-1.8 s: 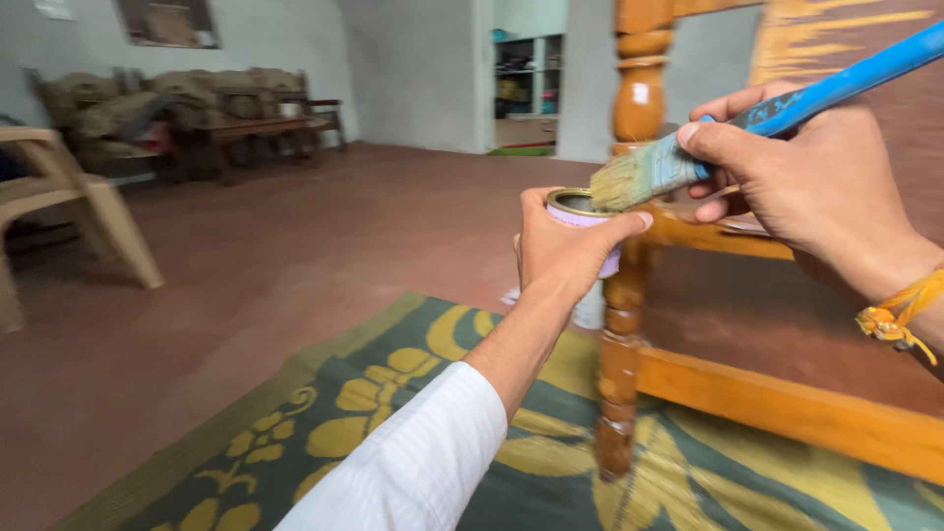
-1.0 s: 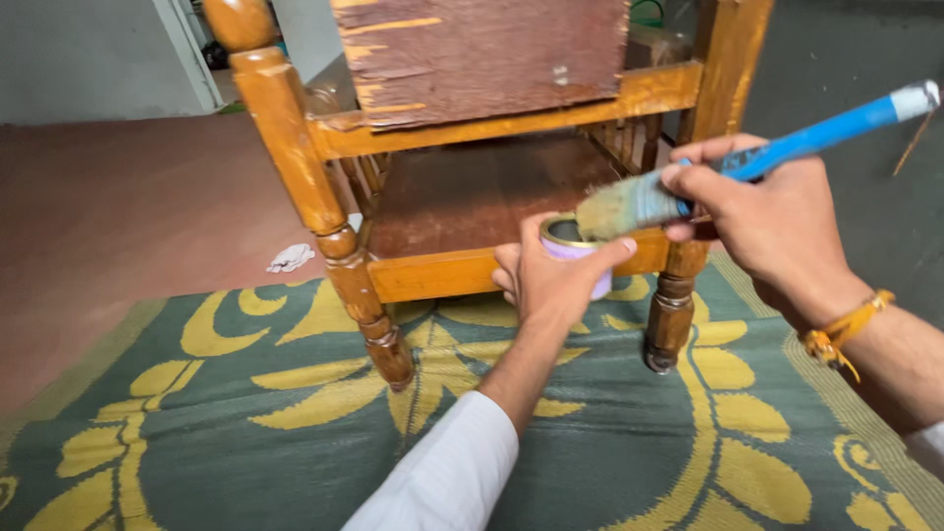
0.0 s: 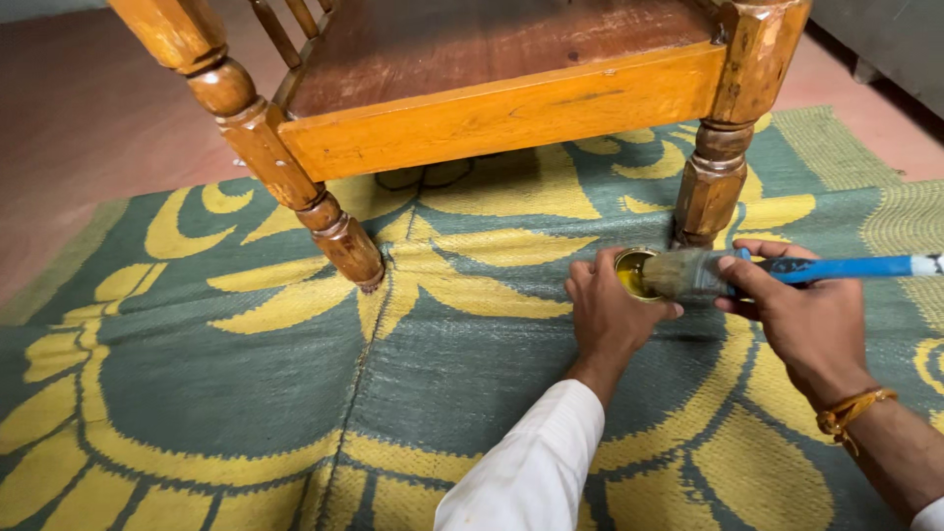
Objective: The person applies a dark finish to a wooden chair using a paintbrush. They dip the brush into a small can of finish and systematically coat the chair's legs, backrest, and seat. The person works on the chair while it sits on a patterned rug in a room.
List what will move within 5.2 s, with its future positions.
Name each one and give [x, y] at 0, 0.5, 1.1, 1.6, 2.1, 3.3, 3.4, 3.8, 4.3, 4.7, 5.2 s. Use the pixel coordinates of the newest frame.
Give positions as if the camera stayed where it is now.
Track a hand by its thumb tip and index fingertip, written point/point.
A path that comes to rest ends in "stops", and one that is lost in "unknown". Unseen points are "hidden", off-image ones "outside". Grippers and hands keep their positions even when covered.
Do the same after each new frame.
blue-handled paintbrush: [789, 271] [747, 288] [747, 292] [762, 284] [772, 284] hidden hidden hidden hidden hidden hidden
small lilac can of finish: [640, 277] [630, 286] [628, 292] [631, 298] [631, 298] hidden hidden hidden hidden hidden hidden
left hand: [682, 312]/[623, 253] [666, 319]/[611, 265] [662, 325]/[612, 273] [603, 311]/[573, 263] [525, 177]/[495, 153] unknown
right hand: [729, 260]/[734, 250] [704, 280]/[711, 264] [701, 285]/[706, 270] [720, 269]/[726, 259] [741, 267]/[738, 255] unknown

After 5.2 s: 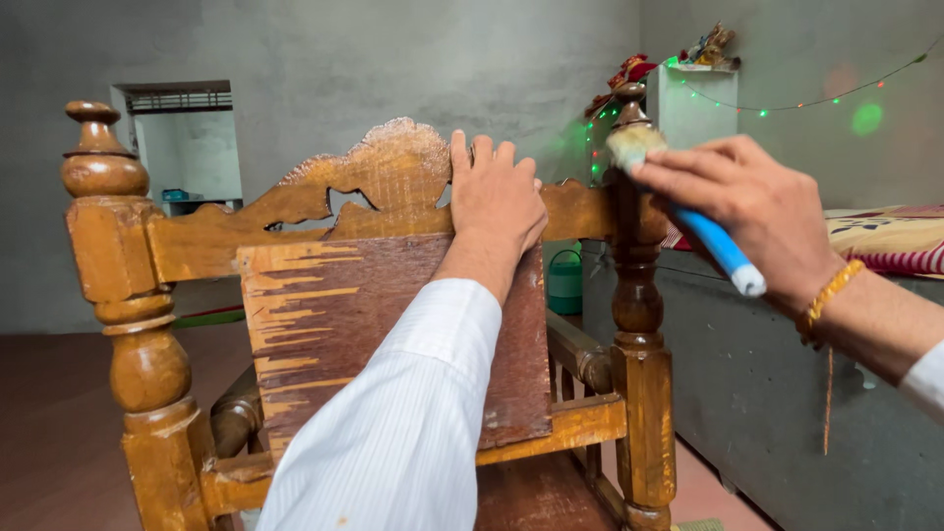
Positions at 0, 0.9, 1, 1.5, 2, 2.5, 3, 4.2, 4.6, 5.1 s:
blue-handled paintbrush: [681, 211] [727, 256] [731, 260] [708, 103] [722, 59] [688, 93] [714, 50] [731, 10] [670, 77] outside
left hand: [538, 182]/[521, 173] [547, 225]/[539, 205] [547, 231]/[539, 205] [549, 225]/[537, 204] [549, 227]/[539, 206] [553, 221]/[540, 203] stops
right hand: [675, 212]/[637, 170] [725, 248]/[664, 204] [720, 249]/[659, 211] [681, 125]/[662, 84] [689, 95]/[676, 68] [663, 113]/[644, 75] [686, 57]/[684, 42] [679, 45]/[690, 13] [629, 117]/[623, 84] [716, 13]/[737, 10]

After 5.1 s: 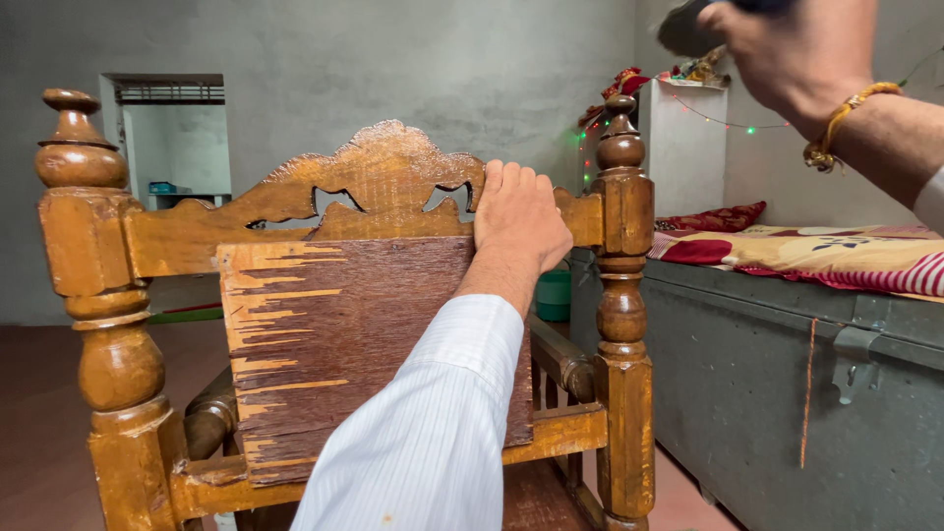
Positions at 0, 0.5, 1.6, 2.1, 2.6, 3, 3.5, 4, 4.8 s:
blue-handled paintbrush: [723, 10] [665, 20] [724, 35] [656, 31] [740, 24] [688, 19] [719, 30] [627, 14] [665, 80]
right hand: [703, 24]/[723, 22] [637, 39]/[639, 23] [693, 35]/[705, 28] [621, 61]/[626, 27] [732, 5]/[754, 3] [658, 46]/[672, 27] [705, 4]/[721, 3] [603, 35]/[610, 14] [626, 100]/[632, 72]

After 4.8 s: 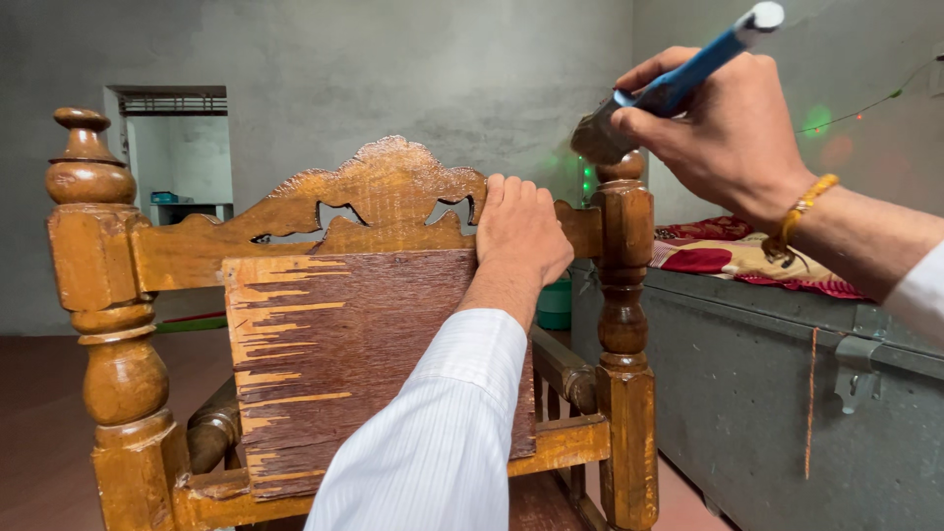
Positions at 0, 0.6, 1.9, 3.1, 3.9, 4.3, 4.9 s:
blue-handled paintbrush: [664, 94] [722, 103] [695, 129] [806, 127] [806, 153] [685, 139] [748, 141]
right hand: [626, 114]/[631, 87] [679, 114]/[687, 82] [644, 145]/[648, 119] [749, 132]/[762, 112] [762, 144]/[772, 133] [647, 149]/[649, 117] [702, 147]/[713, 121]

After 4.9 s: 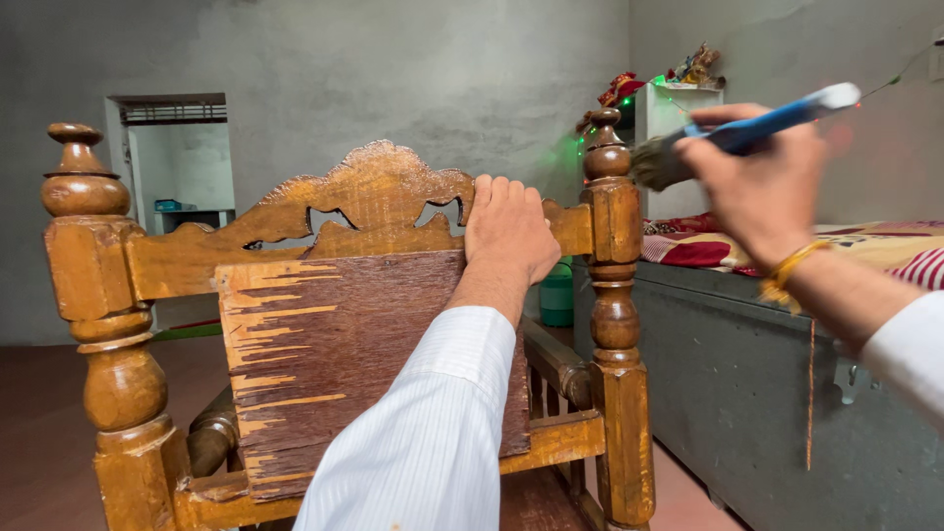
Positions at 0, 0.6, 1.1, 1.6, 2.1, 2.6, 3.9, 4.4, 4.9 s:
blue-handled paintbrush: [733, 136] [769, 147] [633, 227] [790, 194] [649, 207] [776, 182] [662, 248] [767, 244] [717, 223]
left hand: [542, 225]/[523, 213] [541, 227]/[523, 214] [542, 235]/[526, 222] [562, 237]/[522, 225] [574, 283]/[519, 217] [578, 284]/[520, 217] [577, 298]/[523, 212] stops
right hand: [688, 142]/[698, 116] [721, 143]/[726, 128] [603, 222]/[603, 189] [732, 189]/[744, 170] [611, 211]/[617, 182] [716, 181]/[726, 163] [619, 250]/[625, 225] [718, 237]/[730, 216] [662, 222]/[666, 196]

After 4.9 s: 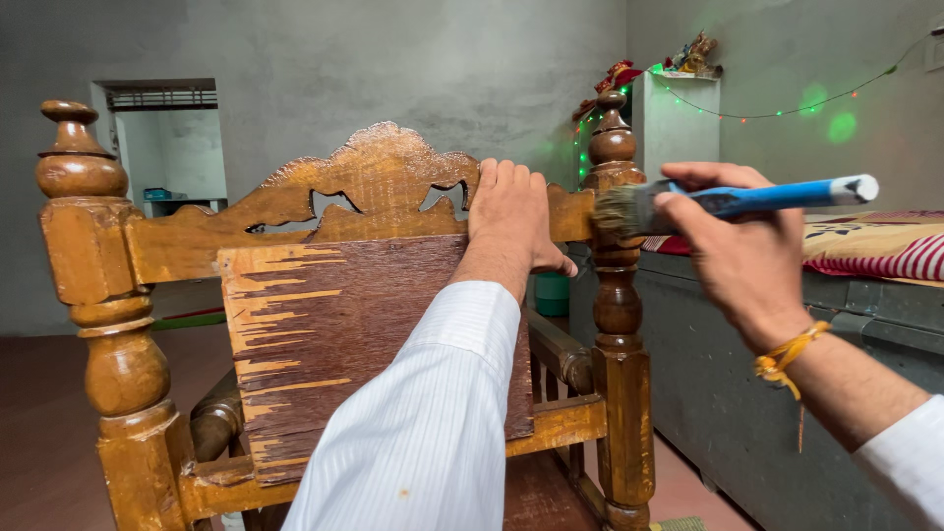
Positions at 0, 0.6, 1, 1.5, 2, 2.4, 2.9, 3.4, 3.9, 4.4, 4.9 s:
blue-handled paintbrush: [720, 202] [703, 218] [764, 182] [679, 218] [770, 180] [678, 210] [736, 185] [697, 199] [671, 198] [686, 243] [663, 190]
right hand: [665, 202]/[668, 176] [665, 213]/[668, 188] [706, 181]/[712, 161] [647, 218]/[648, 188] [713, 184]/[719, 161] [648, 213]/[646, 183] [679, 185]/[684, 163] [665, 194]/[676, 182] [638, 201]/[631, 167] [648, 276]/[633, 242] [638, 200]/[623, 161]

